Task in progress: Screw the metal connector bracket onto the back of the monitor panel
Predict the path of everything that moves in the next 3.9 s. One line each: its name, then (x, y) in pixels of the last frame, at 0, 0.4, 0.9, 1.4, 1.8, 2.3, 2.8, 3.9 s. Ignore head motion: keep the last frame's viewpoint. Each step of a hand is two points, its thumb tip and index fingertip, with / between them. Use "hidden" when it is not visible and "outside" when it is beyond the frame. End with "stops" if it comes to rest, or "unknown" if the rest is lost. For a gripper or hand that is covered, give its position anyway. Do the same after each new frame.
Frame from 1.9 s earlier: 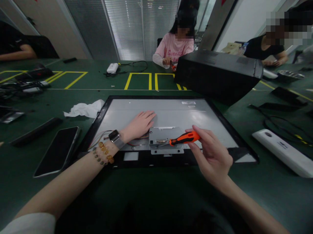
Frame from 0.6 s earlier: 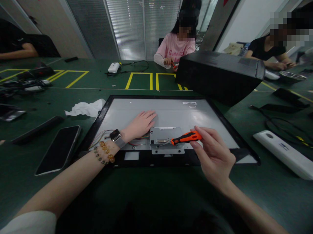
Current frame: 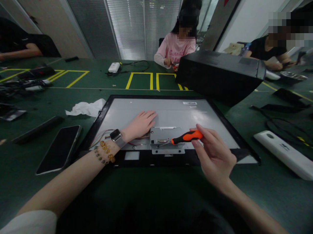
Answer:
orange and black screwdriver: (182, 138) (182, 140) (182, 140) (183, 140) (183, 139) (184, 140) (184, 140) (186, 144)
right hand: (194, 143)/(199, 126) (193, 143)/(198, 129) (192, 145)/(198, 130) (193, 144)/(197, 129) (194, 145)/(197, 124) (189, 146)/(196, 125) (189, 146)/(194, 127) (190, 147)/(193, 137)

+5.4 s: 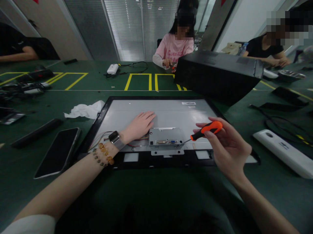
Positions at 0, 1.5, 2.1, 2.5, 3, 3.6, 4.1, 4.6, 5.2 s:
orange and black screwdriver: (202, 133) (197, 135) (196, 135) (197, 134) (198, 135) (199, 136) (199, 136) (199, 137) (196, 139)
right hand: (205, 133)/(209, 119) (202, 137)/(207, 123) (202, 139)/(209, 122) (203, 139)/(215, 117) (204, 137)/(213, 120) (203, 140)/(214, 120) (203, 139)/(217, 121) (201, 140)/(212, 126) (197, 145)/(207, 128)

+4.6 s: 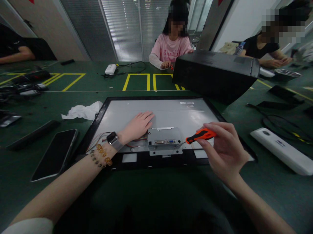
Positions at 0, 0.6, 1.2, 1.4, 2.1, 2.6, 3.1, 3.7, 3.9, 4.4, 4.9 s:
orange and black screwdriver: (197, 136) (194, 139) (195, 135) (195, 136) (196, 136) (196, 137) (196, 136) (197, 137) (197, 137) (197, 137) (190, 135)

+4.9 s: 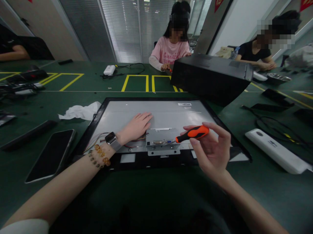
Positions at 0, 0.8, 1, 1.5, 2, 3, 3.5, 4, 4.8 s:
orange and black screwdriver: (187, 135) (174, 138) (174, 138) (175, 135) (174, 137) (174, 137) stops
right hand: (192, 143)/(204, 126) (180, 145)/(186, 130) (180, 144)/(181, 129) (184, 140)/(184, 122) (182, 141)/(181, 123) (185, 140)/(183, 123) (186, 141)/(185, 124) (183, 144)/(183, 122) (181, 142)/(179, 127)

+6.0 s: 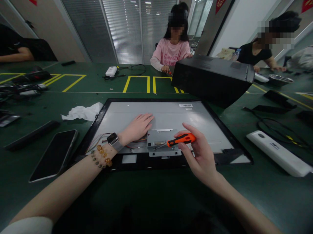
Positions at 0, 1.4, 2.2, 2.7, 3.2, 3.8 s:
orange and black screwdriver: (177, 141) (180, 144) (165, 132) (165, 131) stops
right hand: (182, 145)/(183, 127) (183, 145)/(185, 138) (168, 131)/(168, 122) (168, 129)/(164, 117) (171, 127)/(165, 116) (172, 125)/(164, 114)

